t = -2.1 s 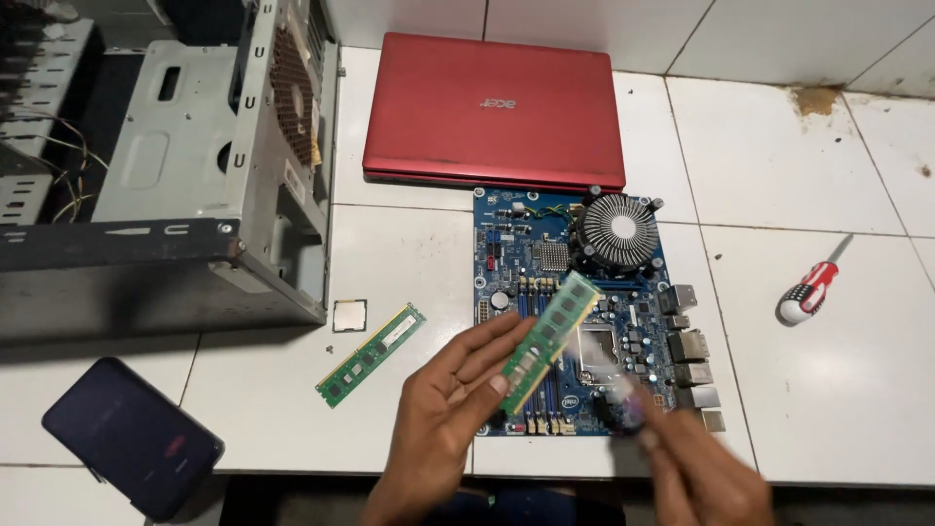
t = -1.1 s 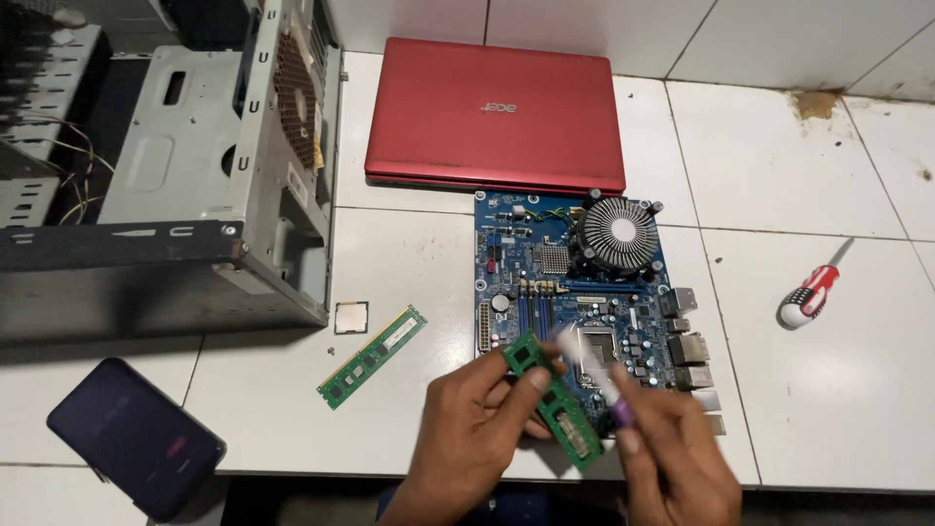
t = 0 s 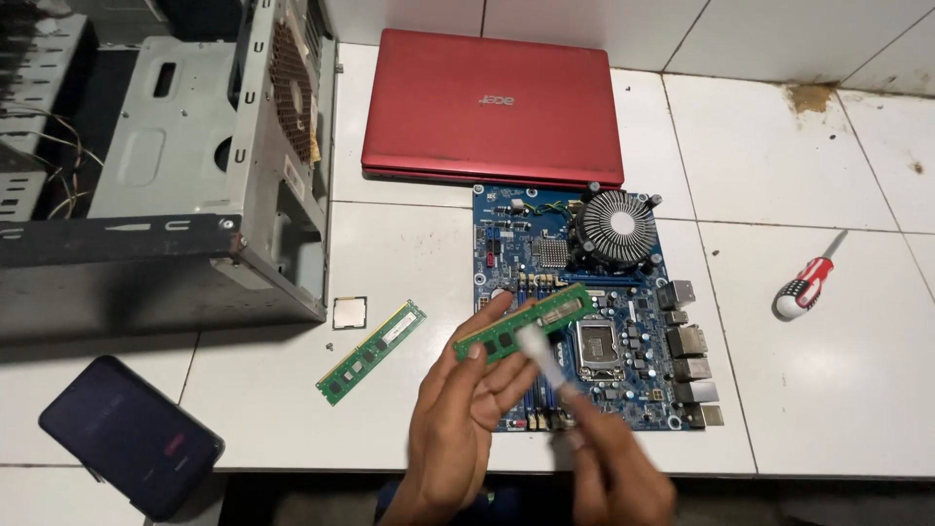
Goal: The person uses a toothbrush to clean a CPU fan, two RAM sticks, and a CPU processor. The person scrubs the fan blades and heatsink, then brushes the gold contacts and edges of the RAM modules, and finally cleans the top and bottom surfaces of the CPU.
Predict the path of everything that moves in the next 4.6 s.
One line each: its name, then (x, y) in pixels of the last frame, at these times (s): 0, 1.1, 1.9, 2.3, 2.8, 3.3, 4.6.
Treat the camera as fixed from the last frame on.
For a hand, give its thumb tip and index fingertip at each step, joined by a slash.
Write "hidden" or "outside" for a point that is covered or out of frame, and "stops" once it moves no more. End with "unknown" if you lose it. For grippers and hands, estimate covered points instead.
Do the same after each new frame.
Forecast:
purple and white toothbrush: (571, 409) (566, 401) (606, 374) (579, 396) (566, 400) (539, 418) (534, 420)
left hand: (481, 347)/(506, 300) (483, 345)/(515, 307) (474, 340)/(502, 299) (473, 339)/(501, 300) (480, 345)/(506, 298) (462, 341)/(505, 300) (435, 336)/(511, 299)
right hand: (587, 430)/(579, 390) (572, 428)/(565, 385) (602, 426)/(604, 370) (594, 441)/(600, 390) (576, 447)/(572, 396) (559, 454)/(547, 407) (557, 455)/(540, 412)

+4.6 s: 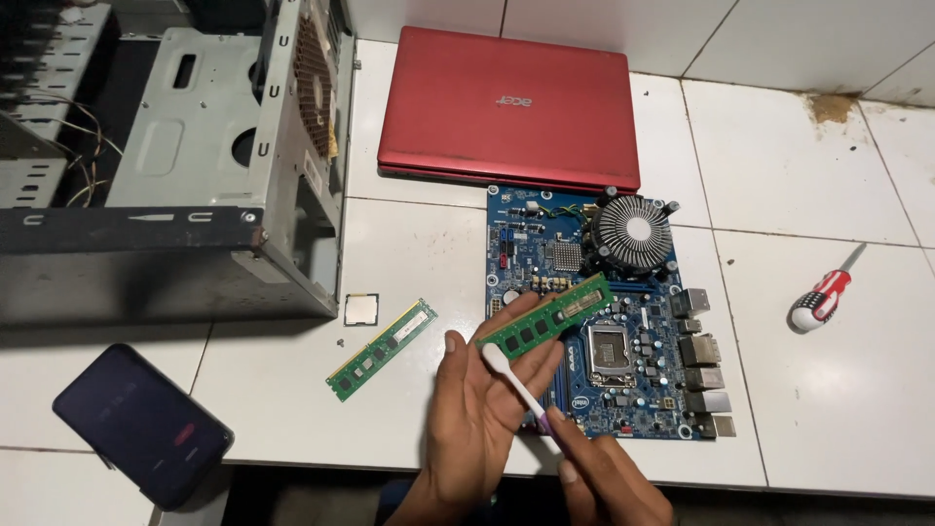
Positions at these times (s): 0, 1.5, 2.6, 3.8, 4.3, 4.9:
purple and white toothbrush: (545, 422) (564, 408) (600, 393) (600, 385) (588, 388) (605, 391)
left hand: (451, 335)/(526, 300) (453, 331)/(524, 298) (477, 337)/(521, 307) (478, 343)/(498, 303) (495, 353)/(514, 310) (489, 353)/(514, 315)
right hand: (567, 458)/(552, 414) (582, 446)/(572, 402) (610, 433)/(619, 385) (597, 436)/(602, 388) (584, 432)/(587, 388) (610, 428)/(613, 376)

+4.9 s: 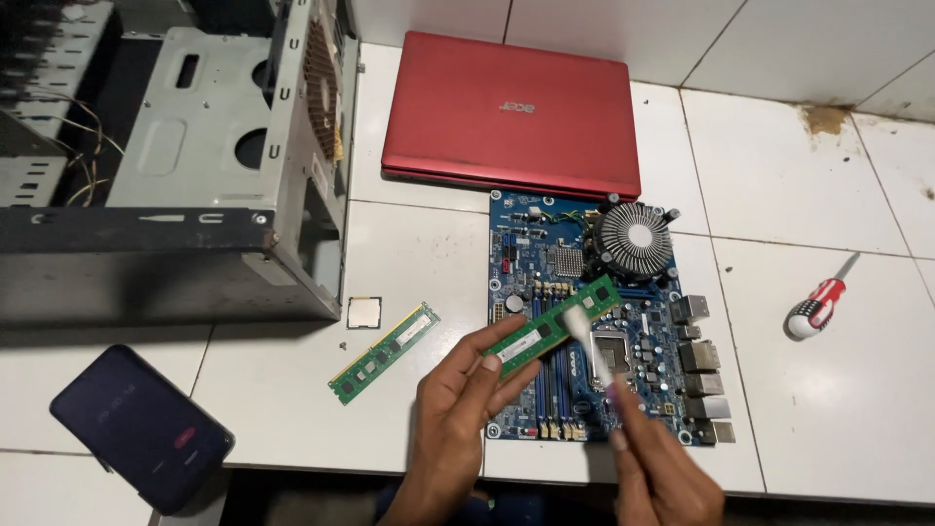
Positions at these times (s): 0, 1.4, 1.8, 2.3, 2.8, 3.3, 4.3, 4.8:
green RAM stick: (551, 329) (541, 335) (624, 418) (544, 385) (544, 385) (520, 337) (610, 418) (578, 374)
purple and white toothbrush: (609, 394) (613, 409) (752, 390) (591, 400) (609, 412) (600, 394) (704, 361) (658, 367)
left hand: (496, 356)/(519, 318) (484, 359)/(514, 328) (554, 440)/(592, 416) (540, 386)/(532, 400) (539, 394)/(525, 390) (481, 355)/(506, 368) (563, 438)/(588, 390) unknown
right hand: (614, 431)/(617, 380) (620, 440)/(628, 391) (683, 415)/(674, 412) (621, 428)/(605, 385) (595, 440)/(590, 422) (608, 428)/(604, 392) (664, 399)/(655, 399) unknown

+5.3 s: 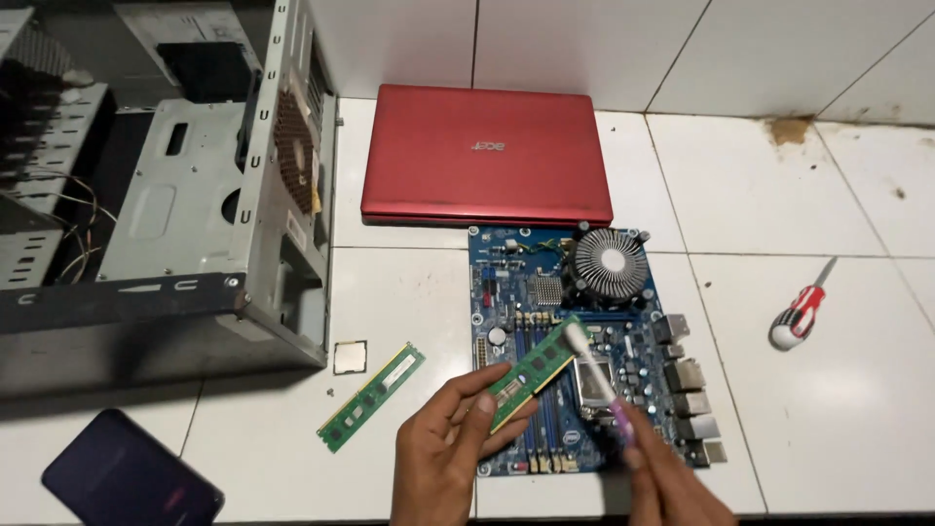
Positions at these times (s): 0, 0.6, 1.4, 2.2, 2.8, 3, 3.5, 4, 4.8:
green RAM stick: (529, 377) (514, 414) (450, 401) (525, 448) (459, 405) (567, 496) (548, 407) (541, 380) (542, 394)
purple and white toothbrush: (615, 409) (585, 425) (568, 452) (580, 444) (635, 480) (634, 456) (625, 417) (612, 443) (658, 418)
left hand: (491, 398)/(506, 372) (544, 443)/(528, 400) (471, 395)/(497, 366) (535, 450)/(547, 452) (478, 419)/(483, 397) (567, 507)/(576, 491) (519, 440)/(534, 412) (500, 416)/(516, 390) (498, 425)/(514, 403)
right hand: (626, 453)/(615, 425) (571, 464)/(570, 460) (582, 507)/(577, 469) (604, 485)/(585, 436) (624, 517)/(618, 492) (639, 487)/(614, 465) (632, 447)/(623, 410) (627, 481)/(612, 443) (671, 449)/(660, 420)

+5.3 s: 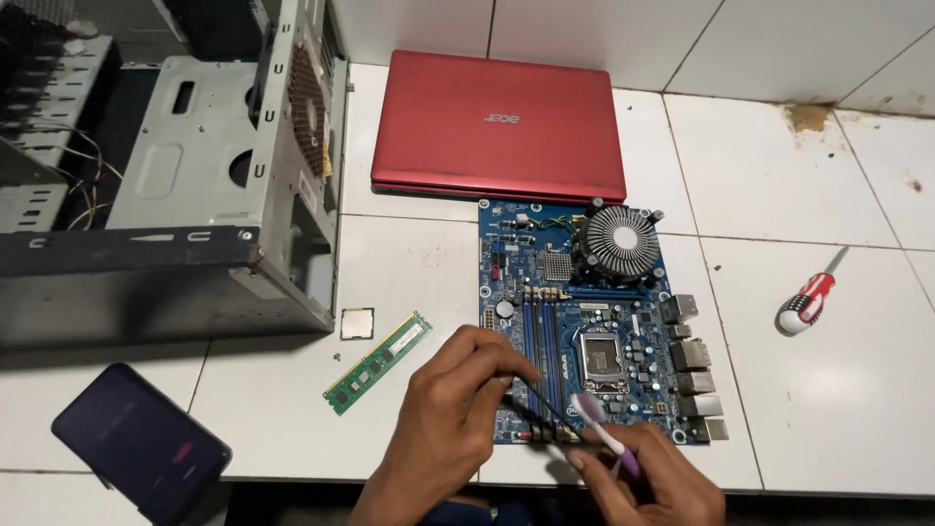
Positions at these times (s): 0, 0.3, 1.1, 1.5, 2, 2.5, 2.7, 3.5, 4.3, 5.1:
green RAM stick: (549, 409) (556, 361) (526, 348) (523, 347) (525, 351) (518, 357) (521, 358) (533, 354) (533, 366) (583, 363)
purple and white toothbrush: (619, 451) (582, 437) (572, 386) (580, 387) (595, 372) (573, 372) (577, 375) (569, 384) (571, 421) (639, 416)
left hand: (503, 375)/(533, 374) (538, 354)/(536, 305) (480, 356)/(497, 334) (478, 357)/(495, 335) (491, 375)/(498, 346) (493, 371)/(498, 347) (502, 362)/(501, 345) (539, 306)/(521, 284) (523, 304)/(525, 289) (543, 402)/(542, 388)
right hand: (577, 447)/(582, 437) (565, 429)/(566, 433) (535, 395)/(544, 406) (534, 398)/(545, 407) (540, 396)/(548, 413) (531, 398)/(540, 407) (530, 399)/(538, 405) (534, 405)/(542, 406) (527, 429)/(546, 411) (585, 398)/(605, 371)

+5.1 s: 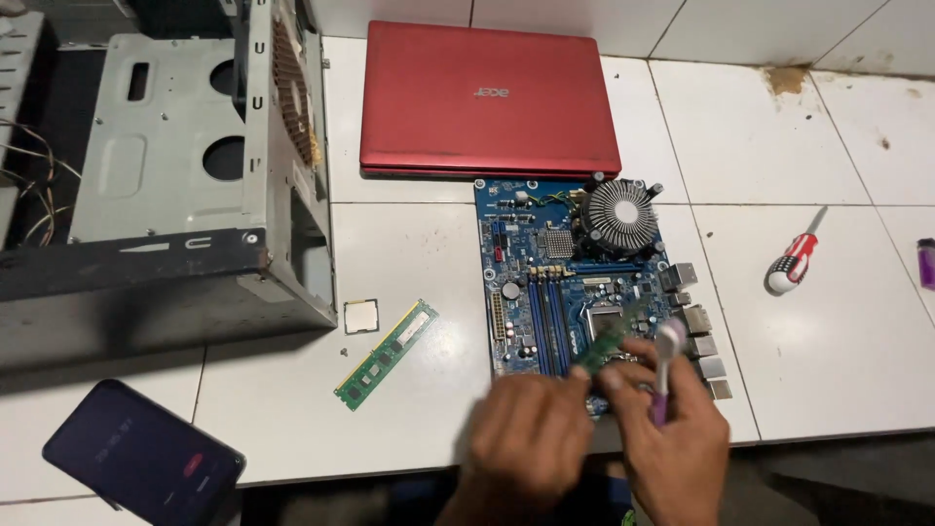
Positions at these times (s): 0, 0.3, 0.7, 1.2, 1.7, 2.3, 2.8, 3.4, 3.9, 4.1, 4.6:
green RAM stick: (606, 342) (572, 332) (547, 328) (539, 335) (545, 342) (546, 335) (542, 333) stops
purple and white toothbrush: (660, 389) (638, 340) (574, 330) (555, 333) (574, 333) (552, 340) (547, 340) (543, 342) (543, 339) (538, 339) (541, 332)
left hand: (575, 385)/(572, 371) (568, 398)/(574, 392) (499, 281)/(516, 261) (504, 279)/(531, 275) (531, 294)/(523, 266) (492, 297)/(524, 258) (499, 303)/(527, 264) (509, 285)/(526, 264) (499, 299)/(528, 267) (508, 285)/(527, 267) (511, 288)/(528, 268)
right hand: (607, 375)/(623, 346) (585, 358)/(592, 346) (560, 349)/(570, 369) (545, 349)/(564, 367) (546, 350)/(562, 359) (556, 359)/(559, 349) (547, 363)/(555, 354) stops

